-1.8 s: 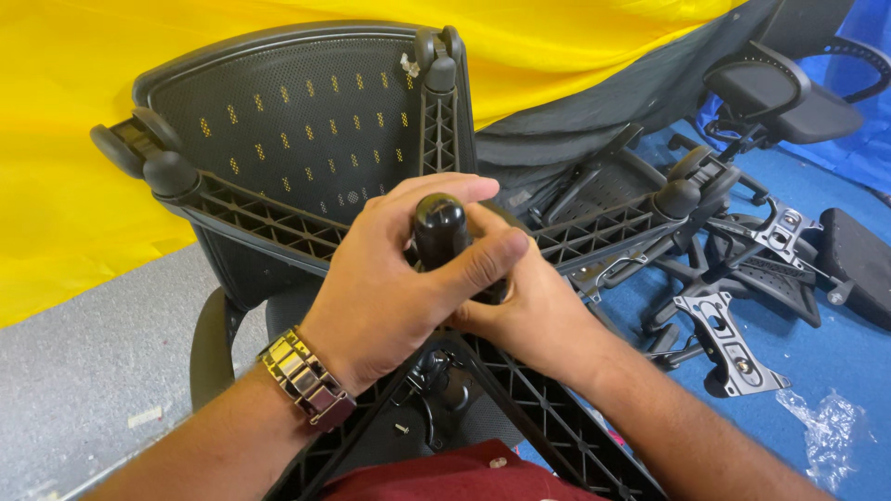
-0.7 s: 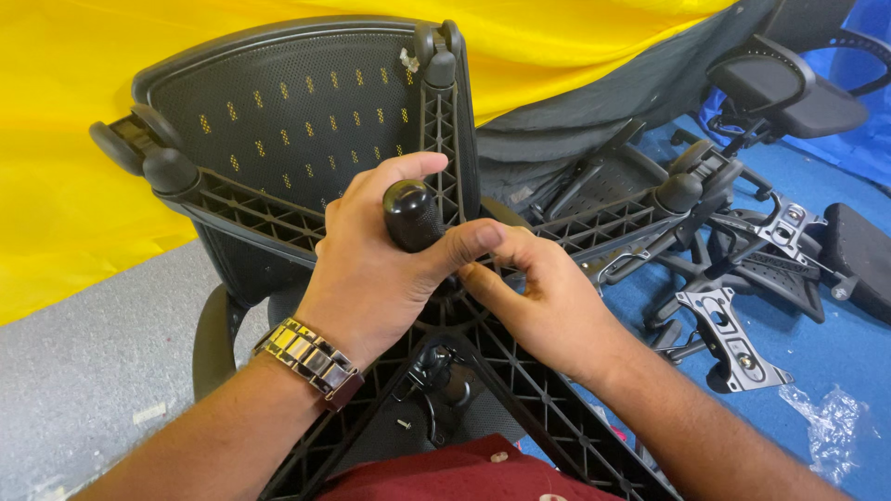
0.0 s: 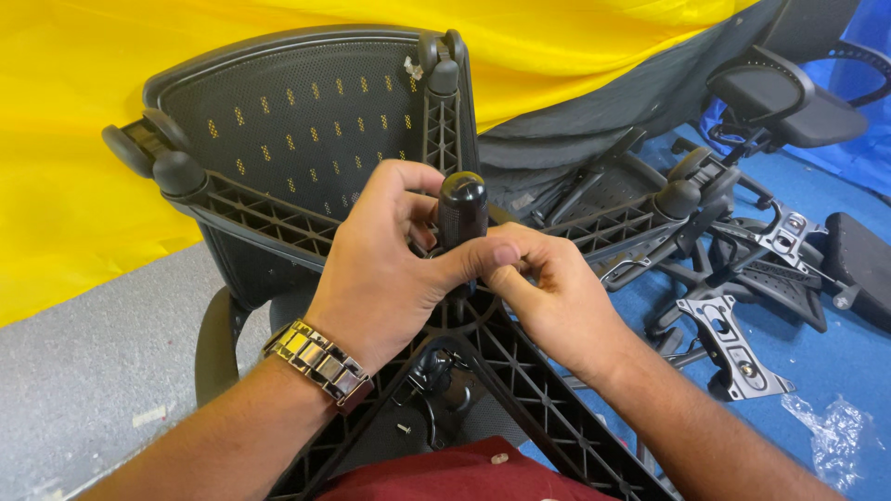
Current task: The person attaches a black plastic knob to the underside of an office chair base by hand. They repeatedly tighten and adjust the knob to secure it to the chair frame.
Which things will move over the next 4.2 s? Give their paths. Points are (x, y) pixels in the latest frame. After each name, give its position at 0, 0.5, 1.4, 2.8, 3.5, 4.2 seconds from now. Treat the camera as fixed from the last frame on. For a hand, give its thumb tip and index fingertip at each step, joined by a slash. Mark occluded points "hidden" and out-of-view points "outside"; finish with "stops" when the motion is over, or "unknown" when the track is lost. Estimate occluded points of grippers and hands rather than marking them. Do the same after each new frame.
black ribbed knob-like tool handle: (462, 213) (486, 204) (467, 200) (455, 193) (489, 191) (461, 224)
left hand: (509, 257)/(451, 193) (493, 242)/(451, 211) (434, 201)/(445, 186) (479, 227)/(455, 169) (495, 245)/(467, 187) (517, 248)/(485, 195)
right hand: (488, 268)/(467, 268) (491, 258)/(492, 266) (469, 268)/(483, 249) (468, 268)/(462, 276) (475, 262)/(473, 257) (458, 293)/(453, 267)

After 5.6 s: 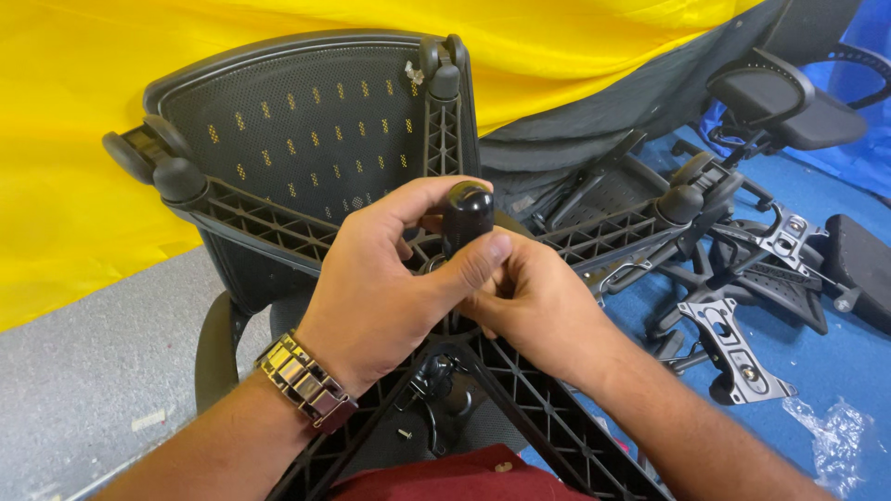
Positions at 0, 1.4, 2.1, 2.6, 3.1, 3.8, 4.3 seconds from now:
right hand: (458, 294)/(462, 283) (456, 295)/(477, 288) (449, 297)/(472, 289) (455, 295)/(473, 301) (451, 294)/(486, 301) (452, 286)/(487, 283) (453, 296)/(469, 282)

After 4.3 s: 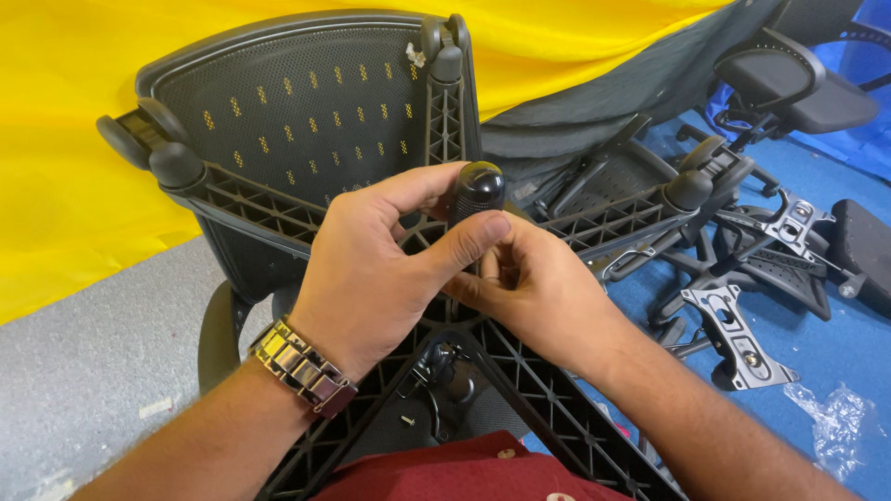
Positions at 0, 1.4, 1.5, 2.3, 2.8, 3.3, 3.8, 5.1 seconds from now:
black ribbed knob-like tool handle: (476, 199) (457, 202) (463, 205) (466, 197) (460, 187) (466, 186) (472, 187) (458, 186)
left hand: (506, 230)/(491, 179) (489, 219)/(478, 168) (498, 229)/(483, 176) (505, 221)/(486, 168) (482, 210)/(480, 169) (481, 212)/(468, 167) (478, 212)/(480, 178) (473, 211)/(467, 167)
right hand: (454, 284)/(471, 270) (452, 283)/(481, 285) (448, 281)/(473, 271) (451, 287)/(475, 276) (454, 280)/(471, 286) (446, 279)/(494, 283) (444, 271)/(447, 235) (446, 274)/(475, 284)

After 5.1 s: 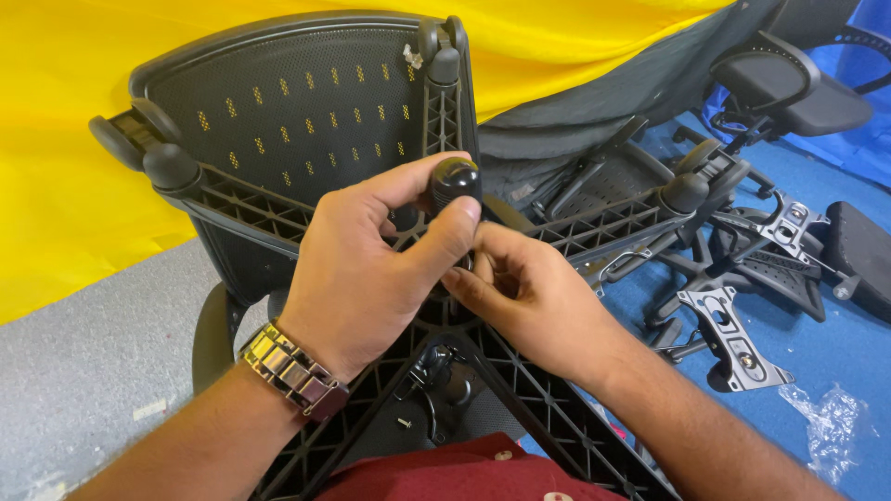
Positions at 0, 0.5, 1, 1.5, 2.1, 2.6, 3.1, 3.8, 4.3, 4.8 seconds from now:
black ribbed knob-like tool handle: (454, 191) (452, 193) (483, 199) (452, 196) (459, 202) (489, 202) (459, 199) (462, 209) (462, 202) (462, 211)
left hand: (468, 216)/(462, 171) (473, 223)/(460, 165) (481, 228)/(473, 173) (484, 221)/(476, 181) (493, 233)/(478, 205) (482, 236)/(471, 191) (485, 229)/(471, 185) (496, 243)/(484, 182) (482, 231)/(464, 178) (491, 242)/(474, 180)
right hand: (442, 278)/(471, 287) (444, 280)/(495, 280) (443, 276)/(479, 271) (443, 278)/(483, 290) (444, 290)/(480, 283) (446, 287)/(457, 272) (448, 281)/(470, 287) (448, 289)/(455, 251) (453, 289)/(468, 291) (455, 284)/(479, 280)

